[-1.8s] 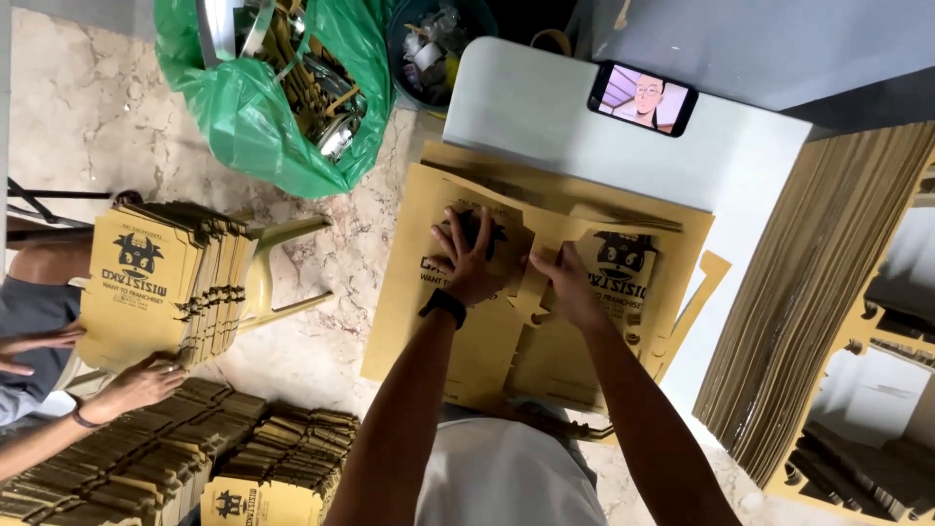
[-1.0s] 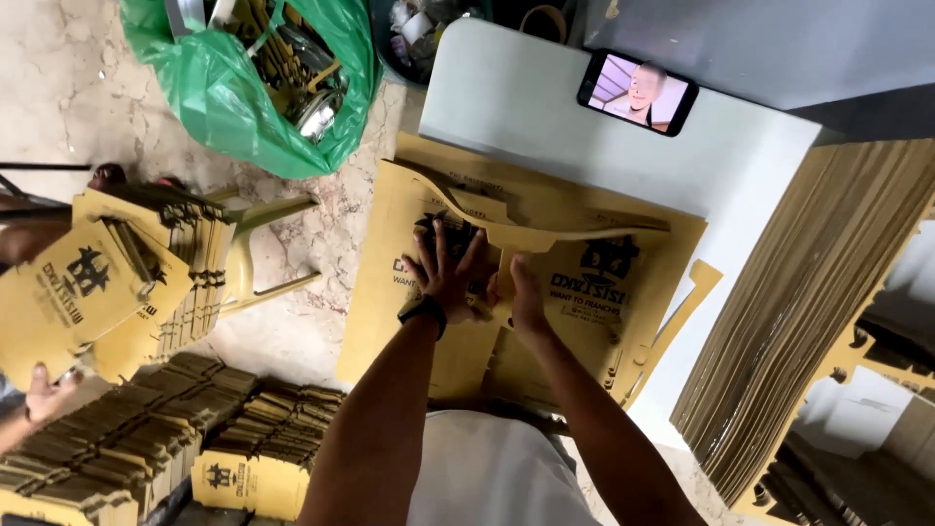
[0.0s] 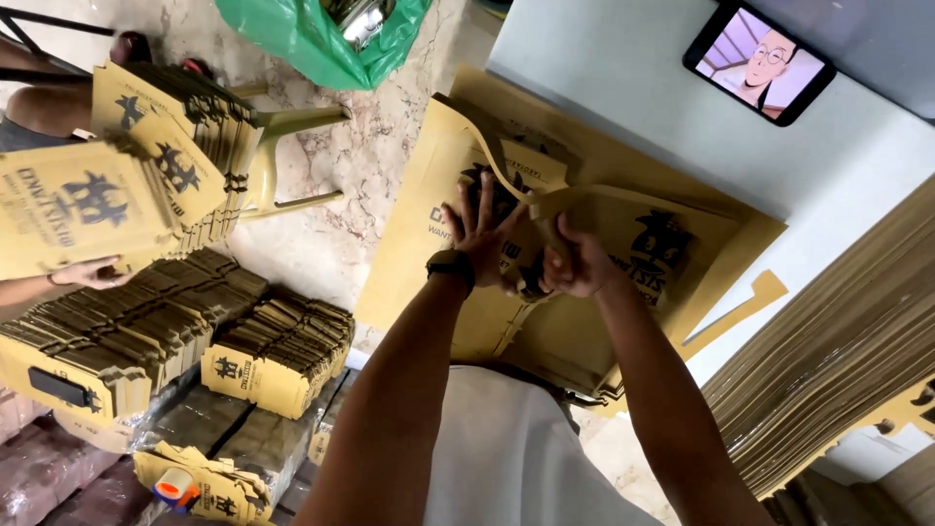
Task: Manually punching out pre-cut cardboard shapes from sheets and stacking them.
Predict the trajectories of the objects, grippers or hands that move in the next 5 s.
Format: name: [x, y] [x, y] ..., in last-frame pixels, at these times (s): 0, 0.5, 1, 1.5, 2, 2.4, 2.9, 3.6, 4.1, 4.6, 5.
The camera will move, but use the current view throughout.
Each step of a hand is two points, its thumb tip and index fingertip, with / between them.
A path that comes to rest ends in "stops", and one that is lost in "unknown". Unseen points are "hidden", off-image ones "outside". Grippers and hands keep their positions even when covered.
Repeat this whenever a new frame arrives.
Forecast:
die-cut cardboard sheet frames: [538, 266] [538, 275] [529, 272] [527, 279] [520, 287] [515, 283] [507, 269] [529, 267] [519, 283] [520, 272] [525, 278]
left hand: [515, 298]/[526, 201] [506, 292]/[522, 196] [506, 292]/[524, 192] [424, 180]/[423, 143] [442, 158]/[421, 156] [446, 160]/[422, 160] [438, 156]/[413, 156] [441, 181]/[416, 182] [456, 117]/[435, 126] [449, 127]/[436, 128] [449, 132]/[462, 113]
right hand: [567, 216]/[558, 265] [553, 240]/[522, 283] [552, 231]/[540, 233] [554, 217]/[593, 221] [475, 209]/[471, 217] [428, 178]/[440, 199] [436, 176]/[430, 203] [443, 180]/[428, 213] [463, 132]/[449, 177] stops

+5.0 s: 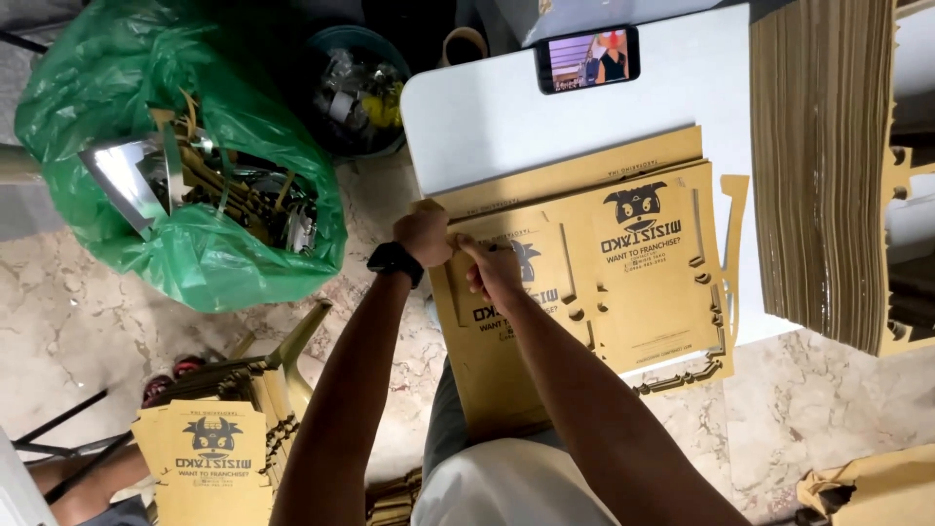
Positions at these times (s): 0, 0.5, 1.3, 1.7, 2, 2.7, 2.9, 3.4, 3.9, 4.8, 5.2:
die-cut cardboard sheet frames: [581, 300] [582, 294] [584, 290] [585, 294] [584, 290] [586, 293] [584, 290] [590, 282] [589, 283] [594, 293] [589, 297]
left hand: [445, 248]/[441, 230] [454, 245]/[448, 239] [463, 234]/[467, 216] [465, 237]/[465, 228] [460, 240]/[464, 226] [450, 251]/[440, 220] [441, 258]/[437, 237] [459, 260]/[446, 236] [463, 256]/[447, 237] [484, 277]/[463, 247] [454, 271]/[456, 261]
right hand: [456, 239]/[465, 273] [459, 237]/[467, 270] [460, 234]/[467, 270] [462, 237]/[466, 270] [465, 236]/[468, 270] [451, 246]/[464, 272] [447, 247]/[464, 272] [453, 256]/[467, 274] [458, 257]/[465, 272] [473, 262]/[471, 277] [471, 339]/[476, 338]

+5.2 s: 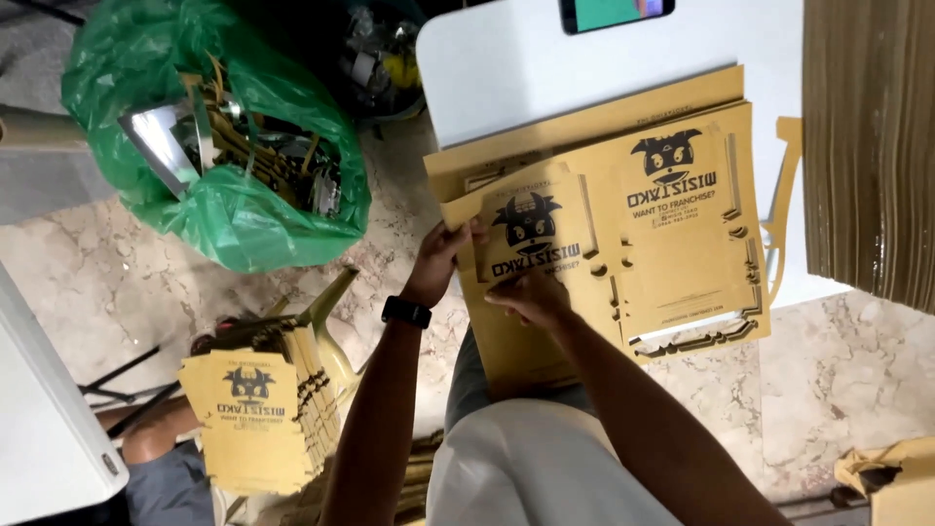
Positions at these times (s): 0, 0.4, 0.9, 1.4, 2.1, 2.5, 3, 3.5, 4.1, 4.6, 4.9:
die-cut cardboard sheet frames: [608, 248] [604, 238] [600, 237] [600, 245] [605, 252] [606, 258] [609, 261] [600, 262] [609, 244] [602, 238] [599, 230]
left hand: [467, 222]/[471, 214] [456, 223]/[474, 239] [456, 233]/[459, 267] [448, 298]/[455, 325] [486, 312]/[466, 303] [483, 314]/[465, 317] [499, 333]/[482, 335] [487, 334]/[473, 332] [532, 367]/[530, 369] [554, 356]/[558, 359] [555, 356]/[553, 357]
right hand: [487, 293]/[492, 293] [482, 292]/[491, 291] [475, 285]/[500, 302] [486, 292]/[508, 307] [492, 295]/[511, 310] [492, 335]/[505, 317] [505, 329]/[519, 340] [497, 328]/[511, 323] [500, 325]/[511, 321] [570, 375]/[598, 365] [568, 376]/[588, 366]

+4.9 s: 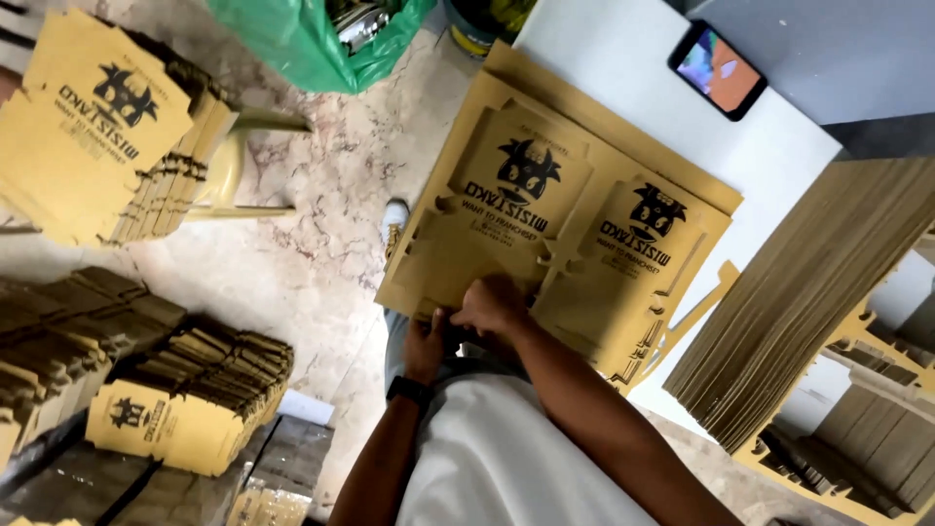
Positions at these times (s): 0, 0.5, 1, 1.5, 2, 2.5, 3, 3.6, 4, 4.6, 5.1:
left hand: [442, 305]/[435, 309] [439, 324]/[444, 327] [438, 322]/[442, 330] [451, 312]/[453, 329] [448, 312]/[448, 326] [452, 325]/[452, 344] [423, 303]/[409, 304] [418, 309]/[398, 307] [395, 291]/[378, 303] [396, 296]/[388, 296] [397, 299]/[390, 294]
right hand: [445, 321]/[466, 326] [445, 310]/[467, 316] [447, 312]/[466, 319] [469, 327]/[493, 328] [479, 326]/[488, 327] [477, 316]/[489, 322] [398, 293]/[424, 306] [409, 285]/[425, 291] [393, 277]/[426, 295] [411, 273]/[421, 287] [420, 274]/[422, 291]

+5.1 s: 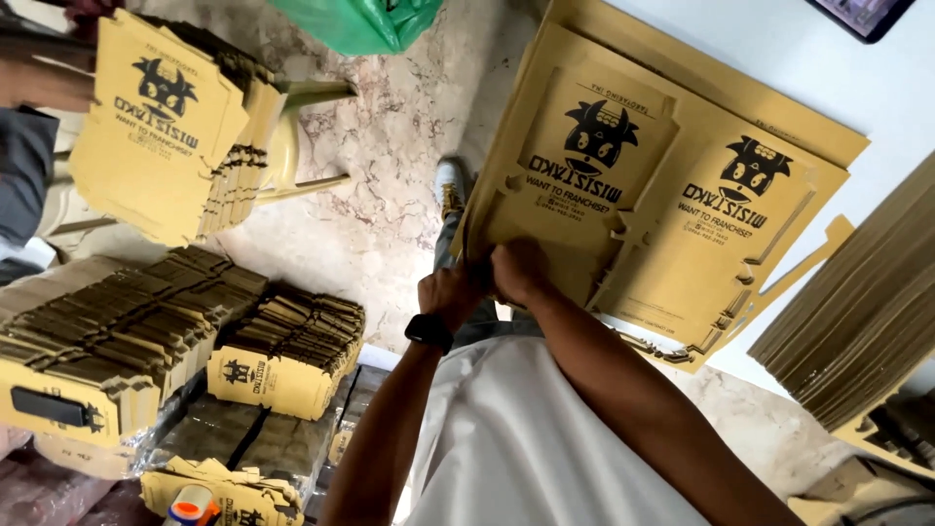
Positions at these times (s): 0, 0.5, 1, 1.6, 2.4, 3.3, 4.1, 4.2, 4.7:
die-cut cardboard sheet frames: [636, 205] [636, 203] [636, 214] [622, 223] [618, 233] [615, 220] [637, 236] [636, 237] [613, 229]
left hand: [471, 281]/[462, 275] [472, 284]/[461, 282] [465, 282]/[454, 289] [464, 280]/[453, 289] [473, 311]/[459, 311] [578, 329]/[636, 261] [593, 326]/[616, 250] [591, 324]/[616, 250] [567, 315]/[602, 253]
right hand: [492, 256]/[496, 273] [495, 256]/[498, 271] [499, 258]/[500, 268] [490, 253]/[492, 270] [457, 286]/[461, 292] [572, 325]/[539, 317] [599, 313]/[576, 317] [598, 315]/[573, 319] [561, 308]/[553, 323]

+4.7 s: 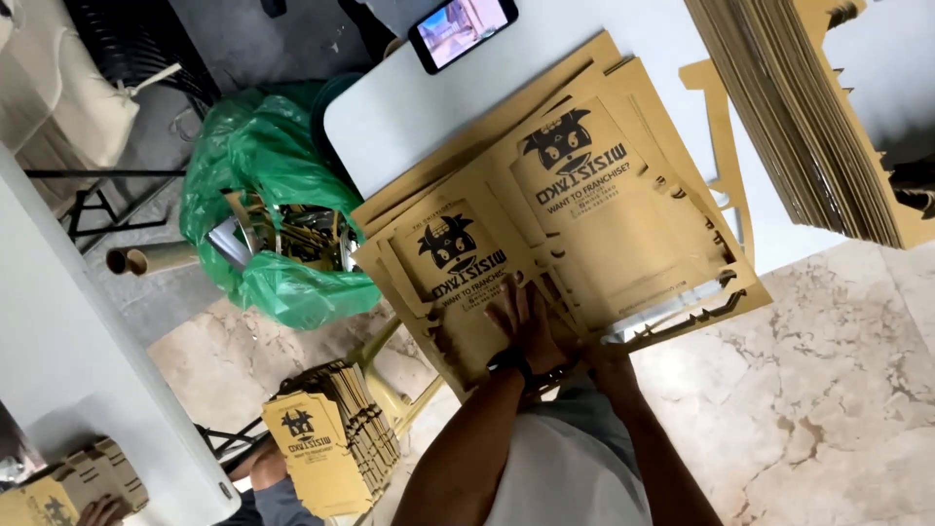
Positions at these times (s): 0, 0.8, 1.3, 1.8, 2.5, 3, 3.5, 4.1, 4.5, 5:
die-cut cardboard sheet frames: [552, 251] [543, 254] [544, 260] [524, 278] [548, 280] [528, 282] [590, 271] [548, 237] stops
left hand: [565, 354]/[538, 287] [582, 358]/[539, 276] [463, 322]/[438, 292] [412, 337]/[406, 307] [445, 470]/[437, 397] outside/[391, 462] [436, 453]/[431, 324] [426, 321]/[414, 277] [448, 313]/[429, 274] [450, 308]/[440, 271]
right hand: [579, 344]/[589, 359] [583, 338]/[583, 335] [603, 329]/[596, 349] [614, 397]/[622, 388] [656, 209]/[623, 178] [755, 223]/[729, 182] [729, 205]/[717, 185] [713, 198]/[686, 165] stops

